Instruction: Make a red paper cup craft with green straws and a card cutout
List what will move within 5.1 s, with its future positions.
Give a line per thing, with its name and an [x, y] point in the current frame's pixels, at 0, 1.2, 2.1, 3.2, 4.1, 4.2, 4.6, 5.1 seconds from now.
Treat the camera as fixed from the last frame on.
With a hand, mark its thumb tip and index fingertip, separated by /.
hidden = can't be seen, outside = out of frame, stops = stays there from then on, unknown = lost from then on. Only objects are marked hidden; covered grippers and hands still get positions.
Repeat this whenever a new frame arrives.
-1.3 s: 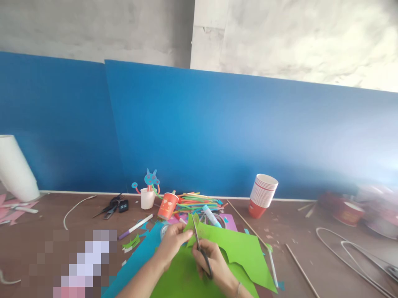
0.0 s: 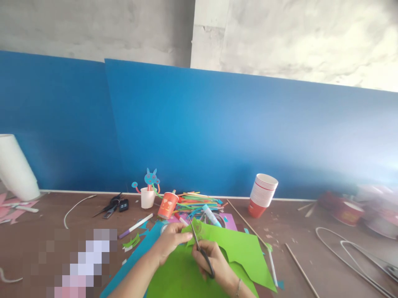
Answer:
right hand: [187, 253]/[194, 259] [188, 251]/[193, 254] [189, 250]/[197, 233] [188, 250]/[195, 239] [189, 251]/[195, 242] stops

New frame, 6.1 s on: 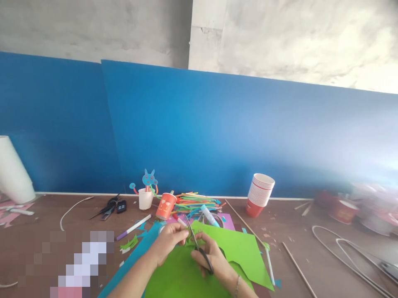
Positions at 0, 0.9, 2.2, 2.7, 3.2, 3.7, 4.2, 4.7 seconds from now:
small green card cutout: [189, 236] [187, 237] [178, 218] [189, 225] stops
left hand: [190, 233]/[185, 240] [185, 240]/[179, 246] [183, 223]/[179, 227] [191, 228]/[191, 230] [194, 229]/[196, 234] [195, 230]/[195, 238] [194, 230]/[192, 236] [193, 228]/[191, 237]
right hand: [187, 254]/[193, 243] [188, 254]/[191, 250] [190, 245]/[193, 247] [190, 247]/[191, 245] [191, 245]/[192, 247] [193, 242]/[193, 247] [189, 245]/[193, 250] [189, 245]/[193, 250]

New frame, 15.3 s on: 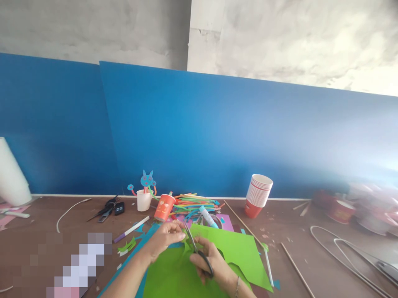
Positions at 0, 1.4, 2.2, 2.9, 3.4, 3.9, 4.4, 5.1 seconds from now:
left hand: [185, 235]/[181, 241] [189, 233]/[187, 238] [189, 233]/[186, 238] [189, 230]/[187, 233] [190, 230]/[186, 234] [191, 230]/[187, 235] [191, 232]/[187, 235] [187, 235]/[185, 235]
right hand: [188, 257]/[189, 244] [185, 257]/[189, 254] [185, 256]/[190, 256] stops

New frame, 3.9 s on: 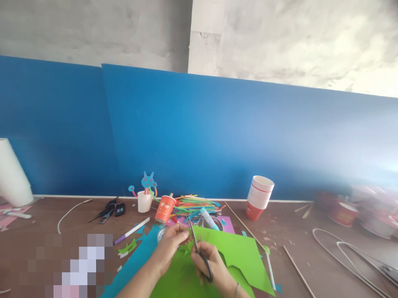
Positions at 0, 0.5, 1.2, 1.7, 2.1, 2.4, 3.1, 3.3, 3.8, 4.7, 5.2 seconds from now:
black-handled scissors: [198, 250] [197, 251] [197, 252] [199, 248] [202, 248] [208, 238] [216, 233] [217, 235] [219, 234] [202, 245] [202, 247]
small green card cutout: [189, 235] [189, 236] [187, 239] [181, 247] [180, 286] [182, 290] [182, 290] [182, 290] hidden hidden hidden
green card piece with drawn face: hidden hidden hidden hidden [196, 246] [196, 246] [196, 246] [201, 245] [183, 216] [190, 232] [189, 232]
left hand: [192, 231]/[187, 237] [191, 234]/[188, 237] [188, 237]/[186, 236] [182, 245]/[184, 244] [174, 276]/[185, 274] [174, 280]/[187, 273] [174, 256]/[179, 255] [191, 240]/[193, 230] [181, 217]/[180, 215] [196, 235]/[195, 233] [194, 234]/[192, 234]
right hand: [186, 256]/[193, 258] [186, 257]/[192, 258] [186, 259]/[192, 259] [188, 253]/[194, 255] [191, 250]/[195, 252] [200, 237]/[202, 245] [209, 231]/[209, 235] [208, 231]/[208, 236] [210, 230]/[211, 233] [191, 250]/[196, 252] [191, 250]/[195, 253]

